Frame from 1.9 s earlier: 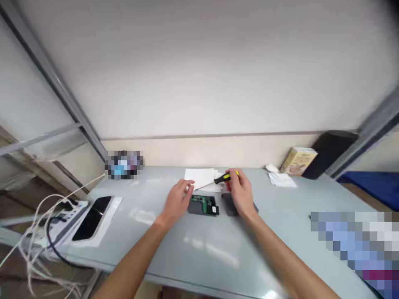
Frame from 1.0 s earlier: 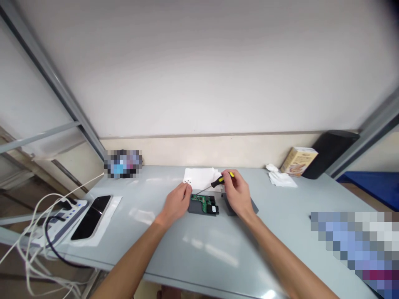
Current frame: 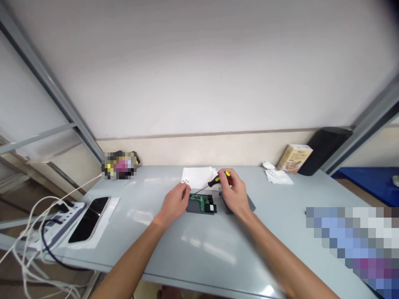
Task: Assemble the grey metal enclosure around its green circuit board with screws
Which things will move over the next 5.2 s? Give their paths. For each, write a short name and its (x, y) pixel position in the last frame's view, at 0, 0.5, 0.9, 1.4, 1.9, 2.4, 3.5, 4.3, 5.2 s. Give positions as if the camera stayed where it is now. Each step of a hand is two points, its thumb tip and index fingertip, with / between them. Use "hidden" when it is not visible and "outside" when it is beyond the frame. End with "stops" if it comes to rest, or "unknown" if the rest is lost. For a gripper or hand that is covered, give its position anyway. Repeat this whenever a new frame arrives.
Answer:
black and yellow screwdriver: (213, 182) (211, 185) (209, 186) (205, 189) (196, 185) (196, 181) (193, 181) (201, 182) (202, 183)
right hand: (220, 173)/(218, 176) (216, 176)/(214, 179) (213, 180)/(212, 181) (206, 188)/(202, 184) (200, 183)/(189, 181) (196, 179)/(191, 176) (191, 179)/(190, 175) (206, 165)/(195, 166) (203, 169)/(206, 174)

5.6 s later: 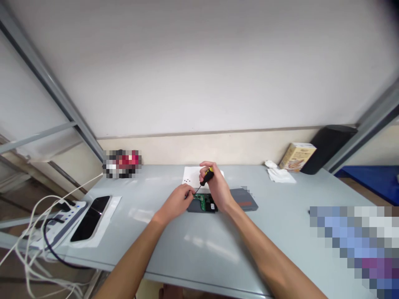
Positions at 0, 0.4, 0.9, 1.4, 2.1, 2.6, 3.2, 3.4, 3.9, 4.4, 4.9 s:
black and yellow screwdriver: (204, 180) (204, 183) (200, 182) (206, 181) (205, 181) (205, 181) (203, 181) (207, 183) (203, 182) (206, 183) (233, 177)
right hand: (213, 163)/(202, 168) (204, 169)/(209, 175) (203, 168)/(196, 171) (213, 163)/(203, 165) (212, 163)/(202, 170) (207, 166)/(210, 173) (206, 166)/(206, 172) (206, 166)/(211, 176) (200, 170)/(199, 173) (203, 168)/(208, 176) (243, 152)/(241, 166)

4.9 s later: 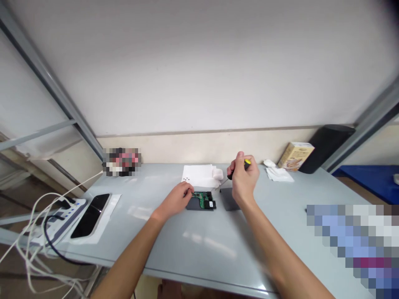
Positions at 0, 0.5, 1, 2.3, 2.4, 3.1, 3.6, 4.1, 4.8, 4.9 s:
black and yellow screwdriver: (231, 175) (233, 176) (234, 176) (234, 176) (235, 176) (245, 199) (229, 202) (222, 206) (230, 183) (246, 178)
grey vented metal enclosure cover: (231, 200) (231, 200) (231, 200) (231, 200) (231, 200) (235, 199) (212, 201) (207, 202) stops
left hand: (189, 192)/(195, 195) (189, 191)/(195, 194) (190, 191)/(195, 194) (190, 192)/(196, 195) (191, 191)/(198, 195) (194, 215)/(197, 189) (194, 215)/(197, 191) (197, 218)/(199, 188) (202, 214)/(203, 190) (203, 212)/(203, 191)
right hand: (241, 151)/(239, 164) (245, 150)/(242, 164) (246, 151)/(243, 164) (245, 151)/(243, 165) (246, 150)/(244, 165) (244, 209)/(231, 192) (220, 208)/(213, 194) (217, 215)/(207, 196) (217, 180)/(214, 181) (235, 163)/(232, 168)

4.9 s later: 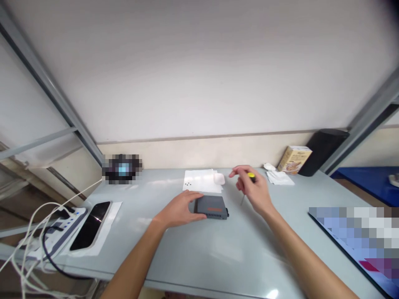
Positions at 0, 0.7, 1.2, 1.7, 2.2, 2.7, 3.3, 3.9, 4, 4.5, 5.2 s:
black and yellow screwdriver: (249, 183) (244, 183) (235, 177) (223, 182) (219, 184) (220, 184) (218, 185) stops
grey vented metal enclosure cover: (211, 206) (207, 195) stops
left hand: (207, 218)/(206, 196) (196, 191)/(198, 202) (202, 203)/(203, 197) (203, 203)/(202, 198) (203, 203)/(203, 197) (188, 185)/(193, 188) (182, 190)/(186, 189) stops
right hand: (238, 168)/(235, 173) (260, 167)/(246, 175) (243, 170)/(238, 175) (227, 179)/(223, 181) (224, 182)/(221, 182) (223, 182)/(220, 182) (224, 181)/(221, 184) stops

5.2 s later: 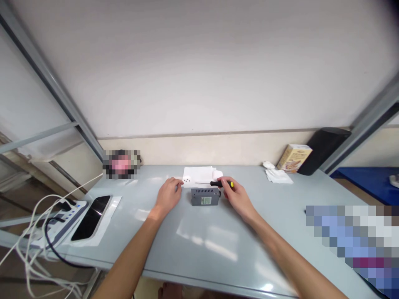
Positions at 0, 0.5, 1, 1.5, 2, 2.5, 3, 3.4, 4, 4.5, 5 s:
right hand: (221, 179)/(218, 182) (218, 181)/(214, 182) stops

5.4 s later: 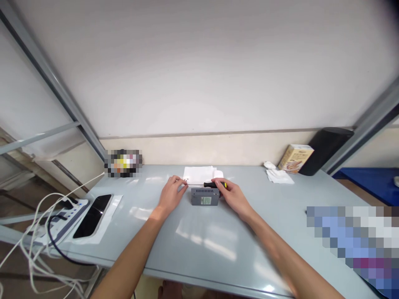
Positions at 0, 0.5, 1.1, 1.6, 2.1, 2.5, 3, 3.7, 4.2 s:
black and yellow screwdriver: (209, 184) (210, 184) (210, 183) (212, 182) (221, 175) (225, 173) (240, 178) stops
grey enclosure base with green circuit board: (204, 199) (204, 199) (204, 199) (204, 199) (204, 199) (204, 199) (205, 199) (211, 201) (212, 202)
left hand: (186, 185)/(187, 186) (185, 185)/(188, 186) (187, 184)/(190, 187) (184, 179)/(188, 176) (182, 180)/(189, 179) (187, 185)/(194, 185) (199, 196)/(204, 190) (206, 199)/(216, 193) (204, 198)/(214, 195)
right hand: (215, 180)/(211, 182) (216, 180)/(212, 182) (217, 179)/(213, 181) (219, 177)/(216, 179) (230, 171)/(226, 173) (236, 168)/(230, 171) (253, 163)/(246, 172) (252, 163)/(249, 173) (248, 165)/(249, 165)

